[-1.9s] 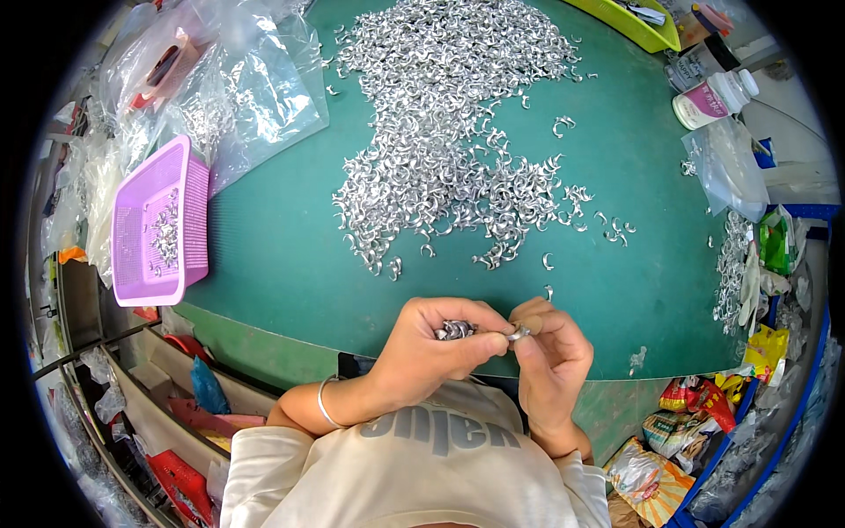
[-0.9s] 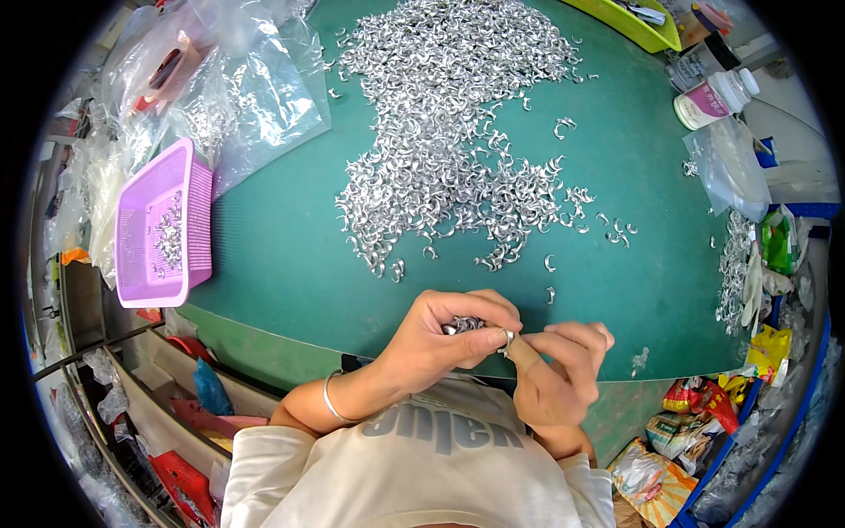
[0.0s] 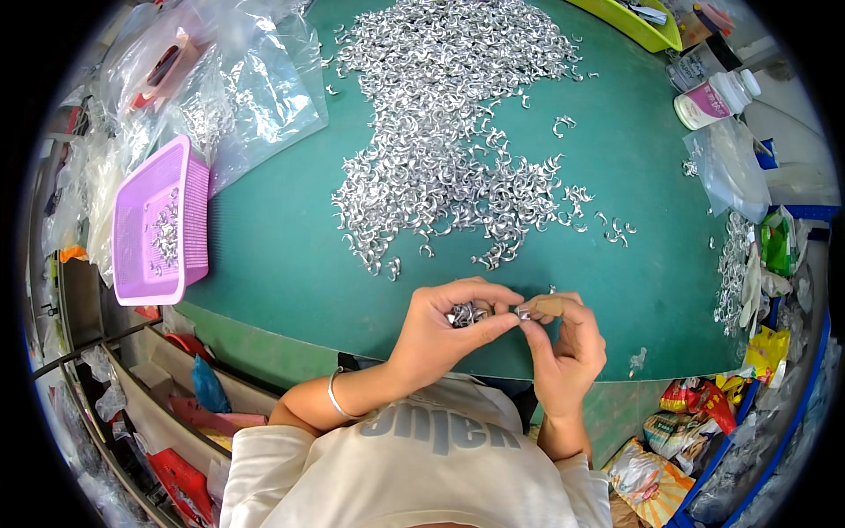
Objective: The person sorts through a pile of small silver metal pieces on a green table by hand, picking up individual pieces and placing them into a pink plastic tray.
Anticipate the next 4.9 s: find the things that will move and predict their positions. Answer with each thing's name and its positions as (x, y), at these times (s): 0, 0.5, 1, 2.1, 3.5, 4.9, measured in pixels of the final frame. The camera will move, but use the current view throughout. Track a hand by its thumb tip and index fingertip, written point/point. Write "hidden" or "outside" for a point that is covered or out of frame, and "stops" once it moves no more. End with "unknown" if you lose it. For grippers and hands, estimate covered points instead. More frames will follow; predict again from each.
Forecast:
handful of silver metal pieces: (467, 314) (462, 328) (473, 348) (473, 326) (469, 360) (439, 312)
curved silver metal piece: (523, 314) (524, 329) (524, 331) hidden hidden hidden
curved silver metal piece: (552, 289) (552, 289) (552, 289) (531, 327) (510, 349) hidden
left hand: (508, 319)/(514, 299) (506, 332)/(510, 324) (503, 327)/(516, 335) (514, 335)/(523, 322) (495, 341)/(495, 351) (448, 269)/(466, 272)
right hand: (522, 317)/(540, 305) (520, 336)/(549, 318) (518, 335)/(535, 318) (518, 335)/(533, 314) (513, 349)/(528, 337) (540, 281)/(543, 274)

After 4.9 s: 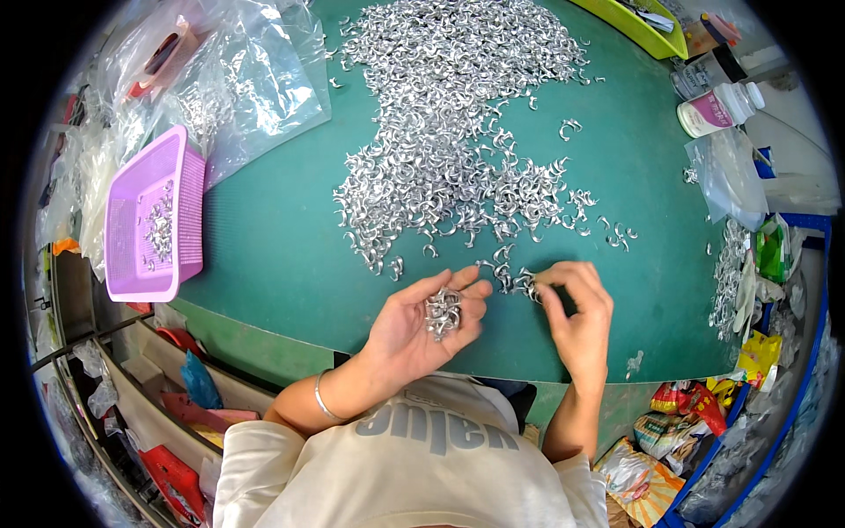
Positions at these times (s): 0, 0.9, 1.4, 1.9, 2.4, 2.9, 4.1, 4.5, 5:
handful of silver metal pieces: (442, 313) (456, 316) (452, 328) (452, 332) (456, 341) (447, 317) (444, 334) (457, 344) (461, 319)
curved silver metal piece: (532, 281) (505, 311) (510, 327) (512, 334) hidden hidden hidden hidden hidden
curved silver metal piece: hidden hidden hidden hidden hidden (505, 317) (503, 334) (503, 355) hidden
left hand: (452, 269)/(470, 273) (495, 317)/(500, 303) (494, 332)/(501, 319) (491, 338)/(499, 328) (477, 310)/(489, 329) (491, 322)/(501, 306) (488, 340)/(501, 326) (490, 349)/(488, 355) (472, 306)/(481, 325)
right hand: (543, 284)/(547, 277) (507, 322)/(516, 311) (508, 335)/(524, 321) (505, 343)/(522, 328) (521, 255)/(526, 241) (505, 327)/(517, 314) (501, 351)/(516, 336) (509, 348)/(522, 337) (535, 278)/(542, 267)

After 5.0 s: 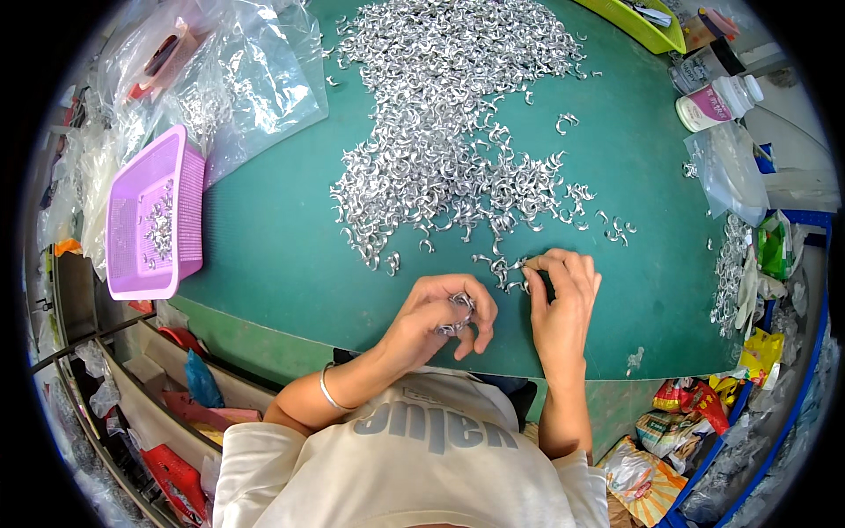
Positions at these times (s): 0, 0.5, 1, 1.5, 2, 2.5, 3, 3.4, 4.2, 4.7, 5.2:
handful of silver metal pieces: (457, 314) (463, 301) (469, 309) (457, 332) (459, 333) (461, 319) (448, 317) (439, 316) (467, 296) (471, 326) (474, 329)
curved silver metal piece: (522, 264) (537, 293) (522, 319) (521, 335) (519, 339) hidden hidden hidden hidden hidden hidden
curved silver metal piece: hidden hidden hidden hidden hidden hidden (465, 300) (479, 310) hidden hidden hidden
curved silver metal piece: hidden hidden hidden hidden hidden hidden hidden hidden (568, 252) (524, 325) (521, 337)
left hand: (468, 301)/(478, 320) (502, 302)/(507, 293) (503, 320)/(512, 314) (505, 339)/(515, 324) (504, 341)/(510, 329) (480, 281)/(474, 321) (417, 265)/(438, 279) (470, 307)/(476, 296) (501, 292)/(511, 292) (514, 332)/(521, 319) (512, 336)/(517, 324)
right hand: (532, 273)/(539, 262) (545, 291)/(549, 286) (512, 326)/(529, 310) (513, 341)/(533, 322) (510, 346)/(524, 330) (546, 286)/(555, 275) (474, 307)/(476, 288) (486, 317)/(492, 306) (571, 267)/(576, 259) (526, 334)/(547, 306) (516, 342)/(533, 329)

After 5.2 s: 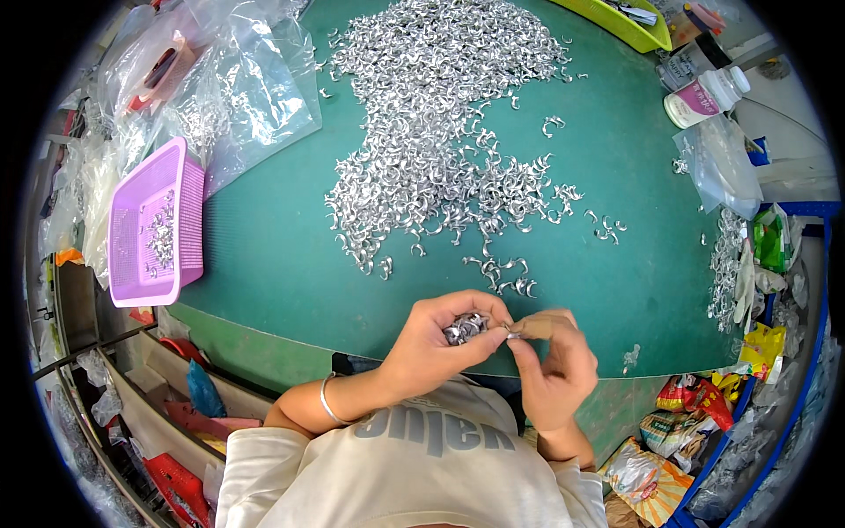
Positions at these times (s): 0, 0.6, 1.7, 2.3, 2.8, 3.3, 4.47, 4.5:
handful of silver metal pieces: (465, 329) (452, 318) (459, 323) (455, 344) (460, 333) (461, 338) (463, 324) (463, 324)
curved silver metal piece: hidden (521, 269) (513, 323) (511, 342) (513, 341) hidden hidden hidden
curved silver metal piece: hidden hidden (528, 288) (528, 288) (528, 288) (528, 288) (521, 332) (521, 332)
left hand: (502, 334)/(507, 322) (472, 298)/(486, 300) (501, 328)/(506, 321) (498, 353)/(503, 341) (499, 340)/(502, 336) (480, 311)/(488, 323) (498, 329)/(508, 321) (498, 330)/(509, 322)
right hand: (507, 341)/(523, 327) (531, 270)/(536, 266) (513, 331)/(532, 310) (510, 342)/(528, 319) (512, 346)/(529, 326) (548, 316)/(559, 300) (513, 342)/(528, 324) (513, 342)/(529, 325)

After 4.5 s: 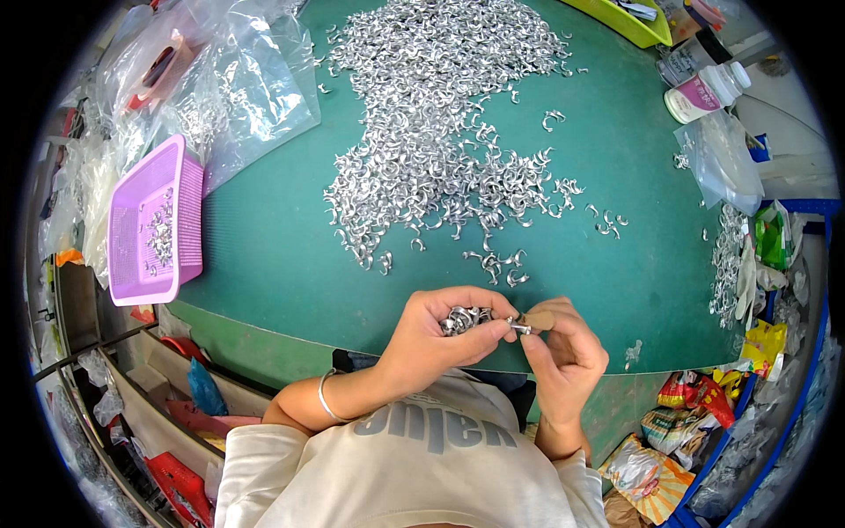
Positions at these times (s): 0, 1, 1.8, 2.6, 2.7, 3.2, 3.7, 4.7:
handful of silver metal pieces: (463, 319) (444, 323) (461, 330) (456, 330) (454, 328) (472, 315) (472, 334) (468, 352)
curved silver metal piece: hidden hidden hidden (504, 281) (513, 279) (519, 320) (527, 338) (527, 353)
left hand: (499, 325)/(510, 317) (460, 284)/(469, 313) (504, 335)/(513, 323) (467, 316)/(483, 328) (471, 297)/(487, 316) (509, 323)/(510, 314) (511, 341)/(516, 335) (512, 361)/(521, 349)
right hand: (514, 338)/(530, 320) (533, 291)/(542, 274) (511, 335)/(526, 323) (512, 291)/(523, 280) (517, 291)/(523, 283) (521, 322)/(533, 310) (526, 337)/(534, 329) (525, 355)/(534, 344)

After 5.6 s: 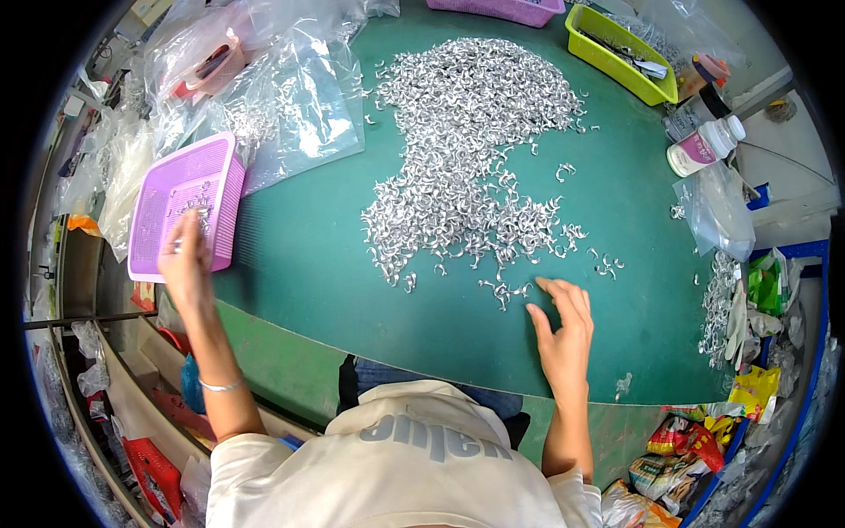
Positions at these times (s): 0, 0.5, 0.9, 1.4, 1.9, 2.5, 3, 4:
handful of silver metal pieces: hidden hidden (455, 327) (476, 342) (477, 351) (457, 338) (469, 328) (456, 344)
curved silver metal piece: (526, 289) (537, 296) (510, 338) (530, 347) (528, 350) hidden hidden hidden
curved silver metal piece: hidden hidden hidden hidden hidden (520, 294) (518, 333) hidden
left hand: (198, 216)/(202, 212) (171, 212)/(170, 209) (486, 335)/(491, 320) (513, 351)/(516, 341) (514, 357)/(520, 347) (475, 310)/(488, 328) (503, 332)/(508, 325) (469, 329)/(481, 343)
right hand: (535, 310)/(544, 287) (535, 305)/(540, 291) (510, 342)/(518, 324) (528, 352)/(535, 334) (528, 356)/(535, 342) (526, 300)/(532, 287) (522, 340)/(530, 332) (523, 304)/(522, 288)

